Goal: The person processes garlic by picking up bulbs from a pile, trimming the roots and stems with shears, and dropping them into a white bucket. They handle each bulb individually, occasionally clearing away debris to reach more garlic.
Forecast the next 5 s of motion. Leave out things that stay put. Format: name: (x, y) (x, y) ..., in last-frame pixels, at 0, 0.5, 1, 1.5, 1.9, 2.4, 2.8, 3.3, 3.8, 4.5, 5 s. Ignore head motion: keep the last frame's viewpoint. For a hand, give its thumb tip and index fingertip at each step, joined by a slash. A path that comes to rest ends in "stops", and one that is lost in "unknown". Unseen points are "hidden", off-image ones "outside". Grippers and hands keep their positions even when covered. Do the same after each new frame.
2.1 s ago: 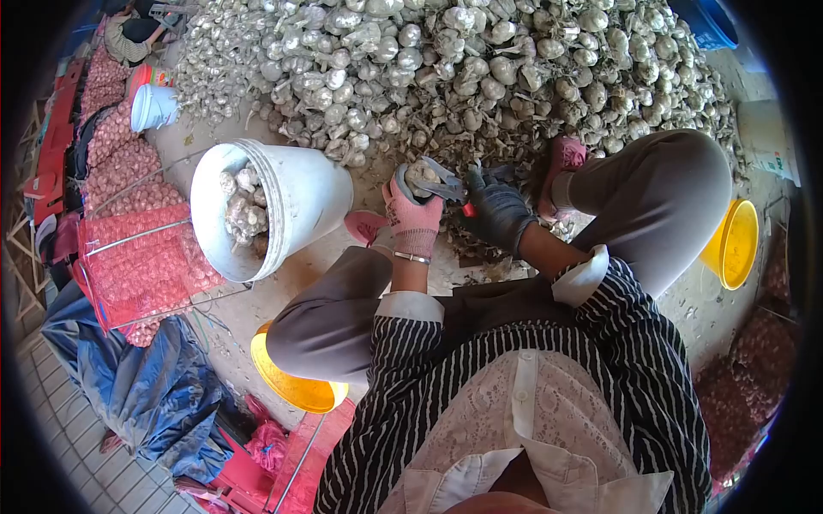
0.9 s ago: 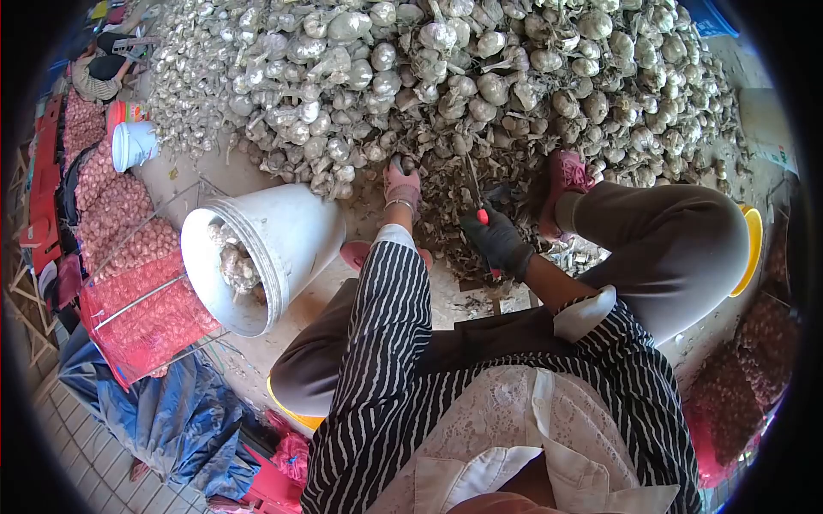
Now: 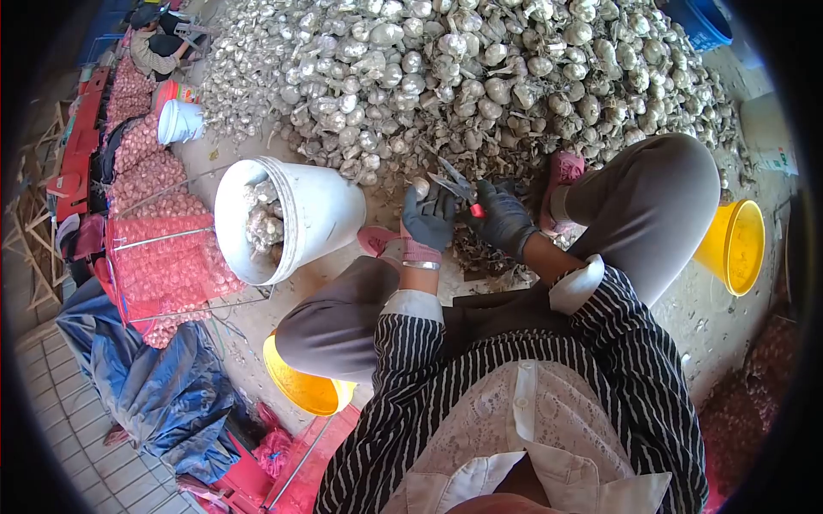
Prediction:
red-handled metal shears: (462, 191) (463, 200) (445, 211) (462, 209) (464, 197) (457, 178) (454, 203) (463, 208) (466, 202) (464, 203) (463, 210)
small garlic bulb: (419, 188) (416, 194) (414, 200) (431, 201) (341, 201) hidden hidden hidden hidden hidden hidden
left hand: (412, 190)/(426, 182) (459, 213)/(461, 198) (404, 200)/(424, 187) (418, 201)/(437, 191) (331, 213)/(346, 188) (398, 197)/(420, 195) (413, 183)/(434, 177) (424, 193)/(434, 185) (422, 192)/(440, 185) (442, 214)/(394, 182) (443, 209)/(401, 181)
right hand: (472, 219)/(481, 194) (465, 224)/(476, 203) (461, 224)/(467, 197) (478, 226)/(482, 211) (462, 218)/(474, 213) (450, 195)/(468, 195) (459, 223)/(468, 202) (460, 231)/(468, 213) (460, 225)/(472, 210) (478, 226)/(483, 186) (478, 233)/(484, 209)

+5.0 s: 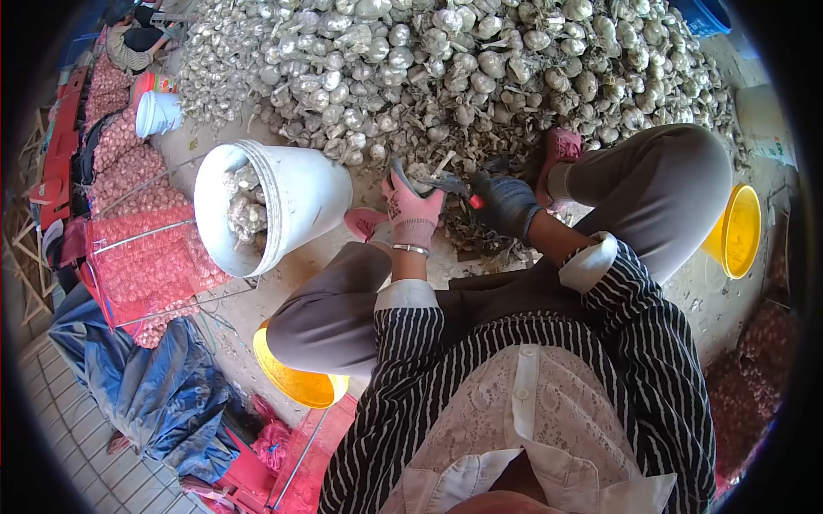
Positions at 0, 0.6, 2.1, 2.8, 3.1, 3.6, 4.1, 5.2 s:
red-handled metal shears: (459, 188) (465, 194) (452, 171) (462, 149) (450, 141) (444, 160) (456, 177) (470, 164)
garlic bulb with long stem: (420, 176) (434, 179) (299, 129) hidden hidden hidden hidden hidden
garlic bulb: hidden hidden hidden hidden (392, 129) (411, 149) (424, 165) (298, 179)
left hand: (437, 188)/(391, 159) (455, 194)/(424, 170) (302, 135)/(290, 125) (400, 125)/(372, 110) (401, 137)/(377, 122) (415, 168)/(377, 137) (446, 176)/(408, 152) (299, 197)/(310, 164)
right hand: (476, 212)/(480, 187) (482, 215)/(485, 194) (440, 182)/(452, 187) (451, 144)/(445, 162) (449, 157)/(455, 150) (463, 182)/(465, 147) (475, 199)/(478, 181) (454, 183)/(458, 192)

